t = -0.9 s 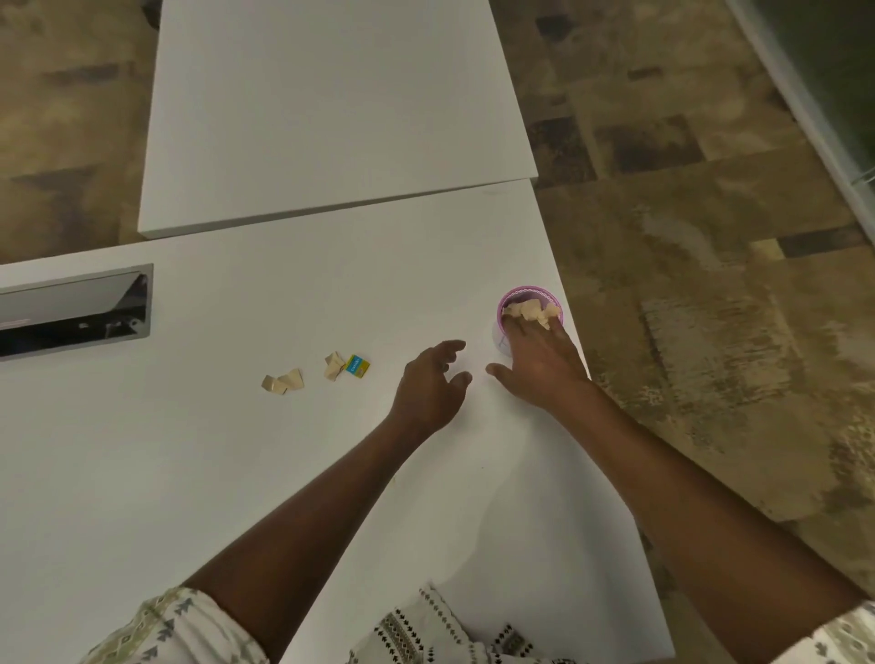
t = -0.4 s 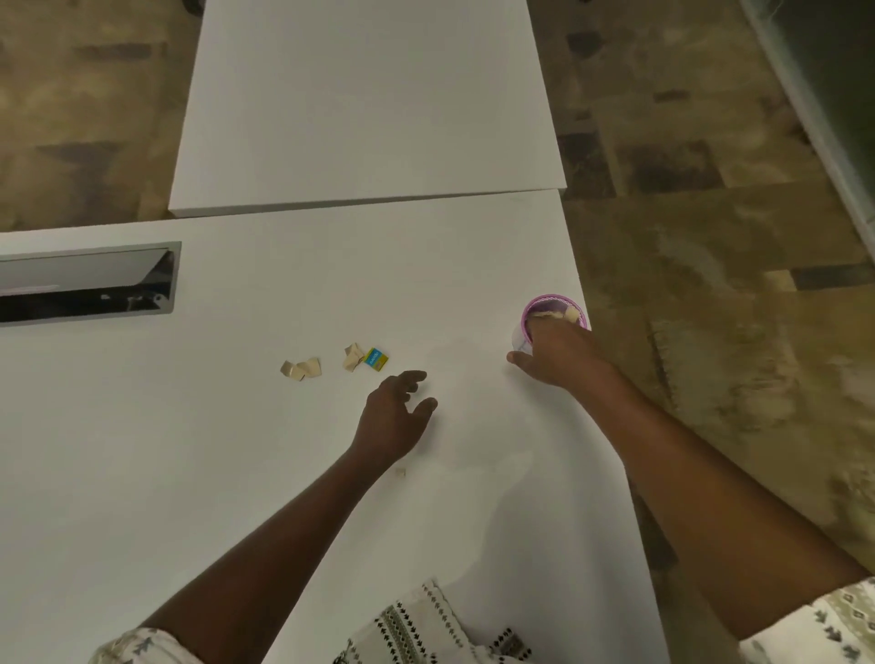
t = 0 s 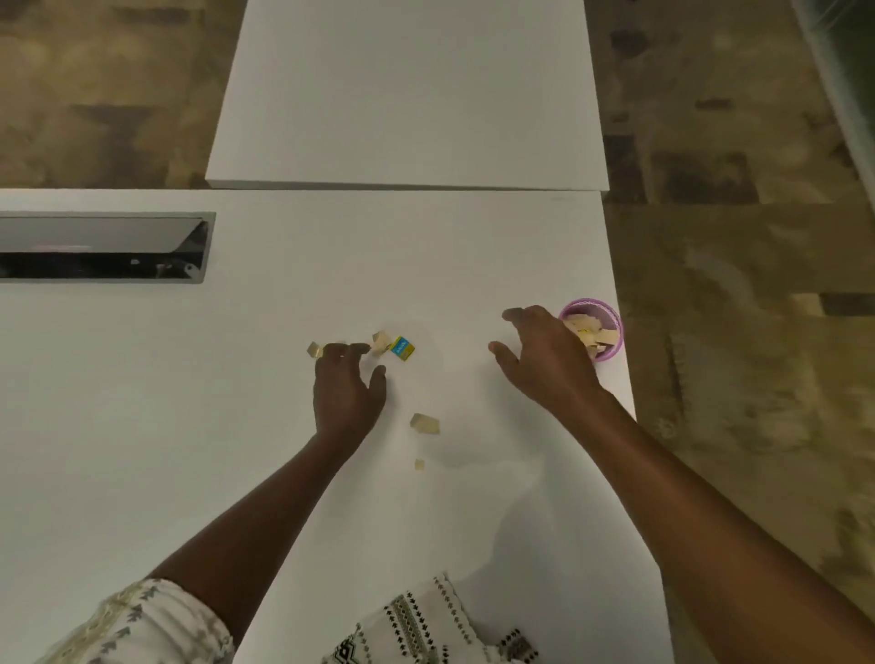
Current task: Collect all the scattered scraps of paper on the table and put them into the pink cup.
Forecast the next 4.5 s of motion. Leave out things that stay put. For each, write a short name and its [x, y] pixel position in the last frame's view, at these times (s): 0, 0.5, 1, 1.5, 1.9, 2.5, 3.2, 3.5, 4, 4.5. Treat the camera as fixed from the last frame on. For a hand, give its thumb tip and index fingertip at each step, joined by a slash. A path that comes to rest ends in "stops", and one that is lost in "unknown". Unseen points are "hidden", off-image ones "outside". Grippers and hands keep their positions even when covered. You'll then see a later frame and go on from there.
bunch of tan paper scraps: [317, 350] hidden hidden hidden [392, 404] [541, 332] [576, 328] stops
blue and yellow paper scrap: [402, 348] [396, 348] [410, 424] [468, 397] [519, 373] [602, 335] [595, 329] stops
tan paper scrap: [425, 424] [425, 424] [440, 415] [454, 406] [466, 398] [583, 332] hidden hidden hidden hidden
left hand: [381, 371]/[366, 351] [383, 355]/[382, 324] [384, 394]/[392, 374] [383, 409]/[385, 411] [373, 410]/[393, 402] [521, 334]/[545, 327] [555, 318]/[584, 304] [450, 340]/[465, 333] [400, 415]/[382, 375] [401, 415]/[383, 371]
right hand: [496, 343]/[507, 314] [406, 396]/[391, 349] [431, 486]/[414, 447] [447, 461]/[427, 460] [478, 400]/[469, 393] [592, 332]/[596, 327] [619, 327]/[614, 316] [544, 357]/[541, 349] [461, 394]/[472, 359] [464, 399]/[447, 396]

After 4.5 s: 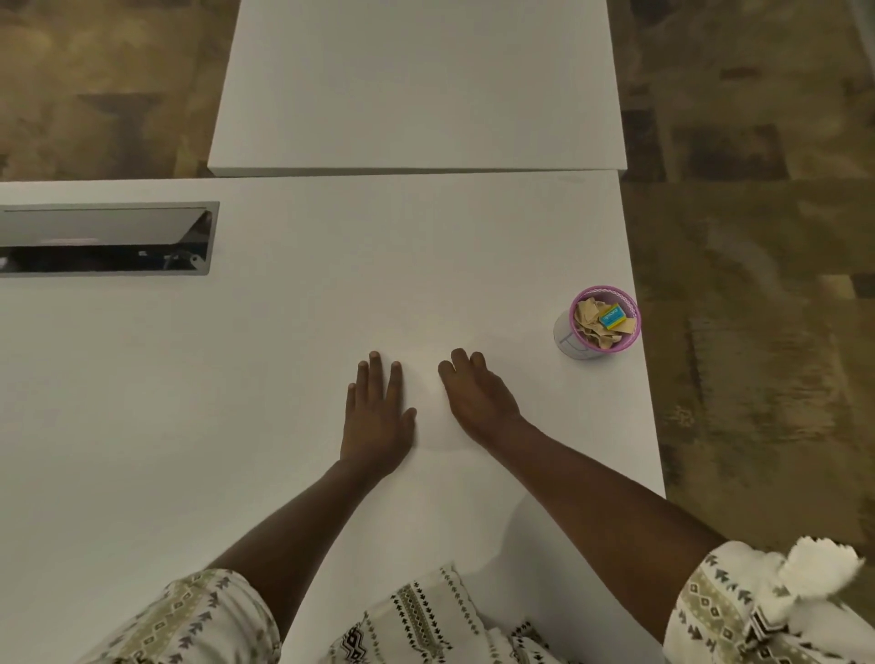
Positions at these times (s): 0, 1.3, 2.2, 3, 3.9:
tiny tan paper sliver: [467, 382] [467, 382] hidden [485, 363] hidden
right hand: [474, 390]/[456, 387] [580, 311]/[571, 307] [507, 367]/[496, 372] [492, 367]/[496, 358] [488, 355]/[490, 349]

